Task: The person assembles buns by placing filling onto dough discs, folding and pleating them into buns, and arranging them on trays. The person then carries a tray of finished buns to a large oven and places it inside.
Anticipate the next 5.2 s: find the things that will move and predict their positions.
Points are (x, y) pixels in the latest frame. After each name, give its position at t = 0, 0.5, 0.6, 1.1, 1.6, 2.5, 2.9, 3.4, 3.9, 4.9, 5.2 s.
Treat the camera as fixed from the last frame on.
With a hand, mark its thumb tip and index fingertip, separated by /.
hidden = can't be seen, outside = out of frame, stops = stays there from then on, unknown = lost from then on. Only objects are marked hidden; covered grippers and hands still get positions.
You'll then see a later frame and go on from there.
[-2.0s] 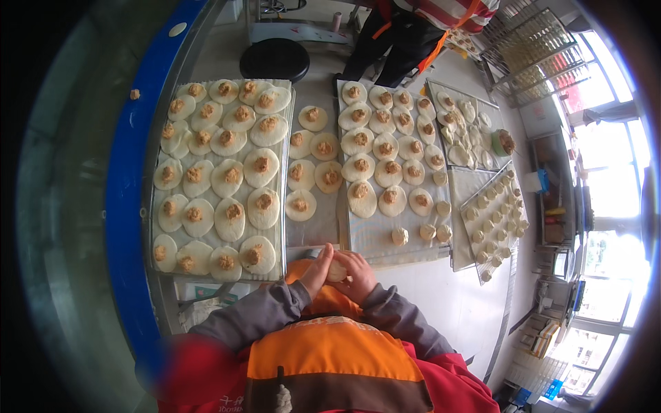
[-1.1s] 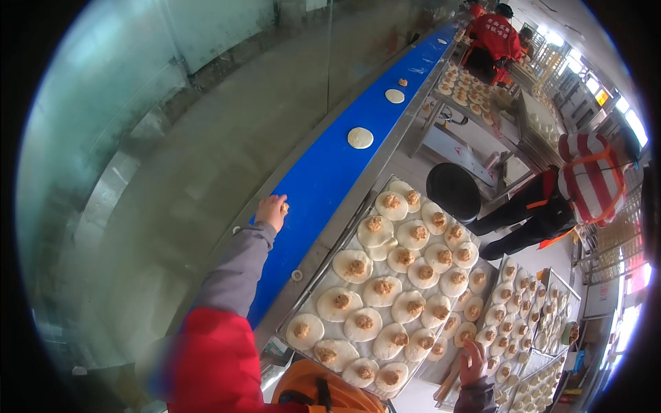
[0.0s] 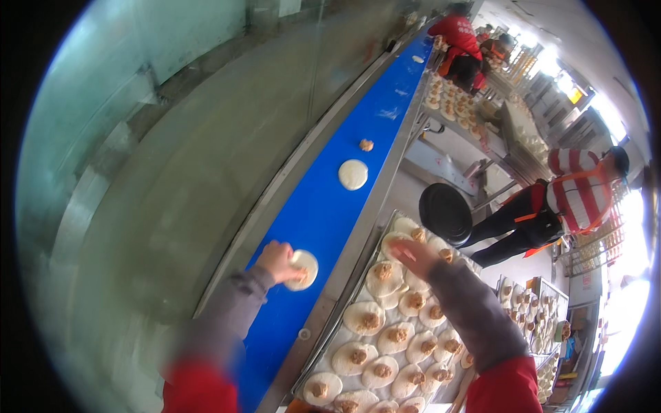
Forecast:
dough disc: (301, 269) (270, 334) (268, 347) (241, 375) (336, 403) (460, 391) (457, 391) stops
lump of meat filling: (299, 273) (270, 340) (265, 346) (238, 376) (287, 393) hidden hidden (455, 394) stops
dough disc: (353, 173) (329, 218) (323, 229) (302, 234) (369, 315) (466, 366) stops
lump of meat filling: (366, 145) (366, 145) (366, 145) (374, 217) (379, 329) (474, 369) stops
plain dough disc: (417, 59) (417, 59) (417, 59) (417, 59) (417, 59) (417, 59) (417, 59) (417, 59) (330, 160) (433, 349) (499, 397)
left hand: (304, 276)/(289, 259) (277, 343)/(274, 330) (272, 358)/(269, 342) (238, 377)/(237, 368) (283, 393)/(283, 380) (447, 397)/(444, 385) (450, 393)/(457, 382) (422, 264)/(418, 255) (322, 166)/(314, 167) (439, 349)/(444, 335) (499, 401)/(507, 389)
right hand: (397, 255)/(395, 247) (328, 221)/(342, 209) (322, 230)/(332, 217) (304, 243)/(296, 230) (368, 330)/(360, 315) (468, 371)/(469, 361) (477, 375)/(478, 369) (475, 381)/(473, 378) outside (483, 405)/(485, 392) (497, 389)/(495, 382)

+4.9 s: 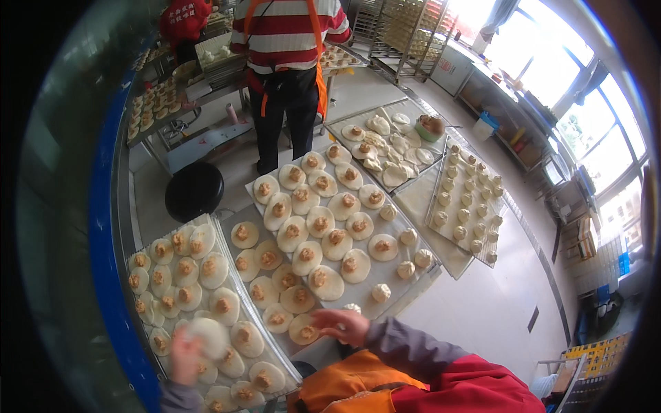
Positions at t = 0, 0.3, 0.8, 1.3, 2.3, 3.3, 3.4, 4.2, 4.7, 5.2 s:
plain dough disc: (208, 338) (373, 287) (399, 139) hidden hidden hidden hidden hidden hidden hidden
lump of meat filling: hidden hidden hidden hidden hidden (55, 217) (55, 217) (55, 217) (55, 217) (93, 269)
left hand: (197, 341)/(193, 328) (352, 309)/(348, 290) (263, 379)/(258, 370) (259, 389)/(257, 382) outside (152, 369)/(153, 363) (150, 365)/(151, 360) (137, 344)/(141, 336) (112, 289)/(116, 288) (107, 265)/(100, 261)
right hand: (327, 331)/(317, 317) (367, 278)/(361, 272) (407, 137)/(407, 143) (384, 171)/(383, 165) (321, 314)/(317, 311) (305, 328)/(304, 327) (311, 326)/(311, 325) (306, 325)/(308, 318) (319, 340)/(321, 333) (328, 359)/(330, 355)

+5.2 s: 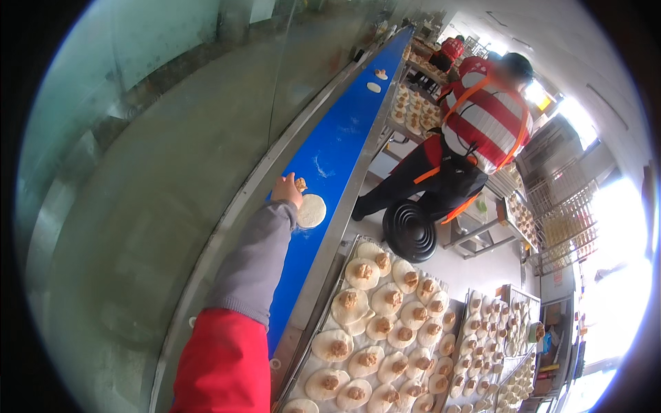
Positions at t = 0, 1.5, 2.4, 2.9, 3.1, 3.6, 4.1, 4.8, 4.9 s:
dough disc: (310, 211) outside outside outside outside (545, 389) (541, 373) (526, 367) (529, 367)
lump of meat filling: (301, 185) outside outside outside outside (539, 391) (533, 374) (521, 367) (523, 367)
left hand: (298, 189)/(292, 174) (249, 376)/(236, 359) outside outside outside/(463, 410) (496, 400)/(494, 391) (509, 376)/(506, 368) (506, 371)/(504, 360) (508, 371)/(506, 359)
right hand: outside (410, 406)/(408, 404) outside outside outside/(451, 412) (495, 397)/(493, 393) (488, 409)/(486, 406) stops

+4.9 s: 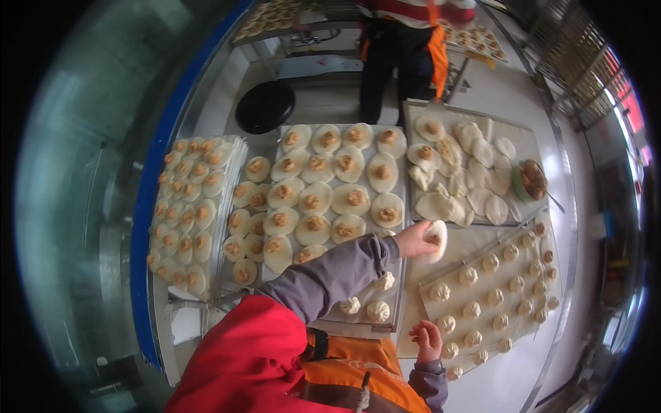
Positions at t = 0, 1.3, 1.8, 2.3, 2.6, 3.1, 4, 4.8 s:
dough disc: (435, 241) (190, 258) (207, 216) (264, 162) (259, 162) (249, 162) hidden hidden
lump of meat filling: (434, 241) (192, 264) (202, 217) (220, 195) (231, 183) (249, 163) hidden hidden
dough disc with filling: (257, 168) (269, 169) (273, 161) (281, 157) (270, 156) (269, 151) hidden hidden
left hand: (435, 252)/(436, 229) (204, 276)/(205, 259) (218, 225)/(222, 210) (269, 166)/(267, 158) (265, 175)/(263, 151) (240, 208)/(246, 189) (397, 295)/(406, 280) (432, 348)/(435, 339)
right hand: (422, 329)/(420, 323) (268, 169)/(266, 159) (273, 169)/(274, 157) (285, 160)/(285, 148) (273, 160)/(272, 142) (376, 373)/(371, 370) (386, 371)/(384, 369) (537, 356)/(541, 351)

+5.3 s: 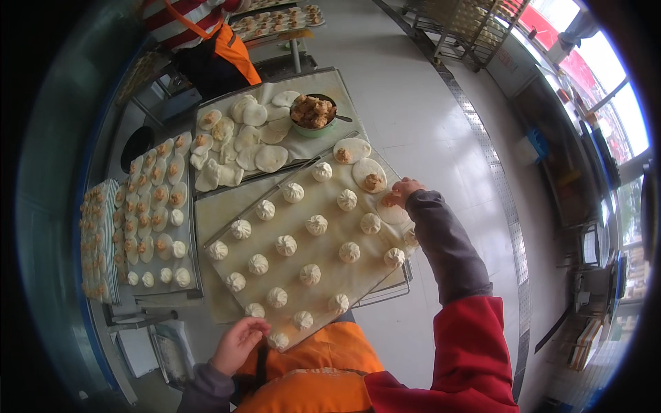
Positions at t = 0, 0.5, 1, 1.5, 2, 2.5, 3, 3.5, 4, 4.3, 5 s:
dough wrapper with filling: (393, 206) (390, 209) (402, 214) (374, 269) (373, 296) (370, 307) (369, 304) (361, 304) (358, 315) (366, 298) (384, 275)
left hand: (261, 335)/(265, 322) (306, 303)/(306, 292) (373, 238)/(378, 231) (384, 277)/(375, 263) (375, 293)/(371, 284) (372, 301)/(376, 291) (372, 303)/(375, 290) (360, 304)/(363, 295) (356, 312)/(362, 297) (371, 296)/(371, 282) (374, 266)/(381, 265)
right hand: (389, 201)/(394, 192) (388, 216)/(389, 200) (412, 198)/(397, 200) (382, 264)/(379, 257) (379, 282)/(375, 277) (380, 294)/(376, 288) (376, 295)/(372, 291) (370, 301)/(366, 296) (362, 308)/(356, 301) (371, 295)/(365, 288) (387, 270)/(382, 263)

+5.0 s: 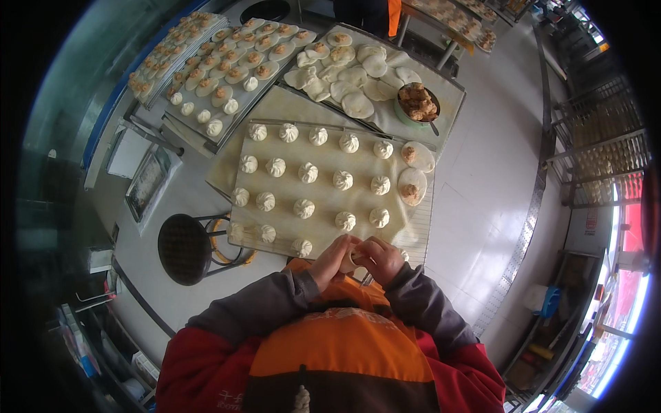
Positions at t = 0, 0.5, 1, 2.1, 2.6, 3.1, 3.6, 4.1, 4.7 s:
dough wrapper with filling: (353, 260) (356, 259) (336, 256) (357, 265) (413, 225) stops
dough wrapper with filling: (412, 187) (412, 187) (412, 187) (412, 187) (412, 185) (406, 186) (424, 191) (383, 255) (353, 276)
left hand: (353, 247)/(358, 251) (352, 251)/(359, 250) (332, 238)/(344, 247) (353, 242)/(361, 257) (401, 200)/(398, 191) (399, 194)/(394, 178) (424, 188)/(421, 178) (383, 250)/(384, 238) (355, 271)/(358, 264)
right hand: (359, 258)/(361, 250) (365, 259)/(364, 253) (349, 254)/(350, 250) (356, 273)/(362, 262) (407, 238)/(413, 218) (412, 189)/(417, 182) (433, 195)/(430, 183) (398, 255)/(398, 242) (366, 267)/(364, 259)

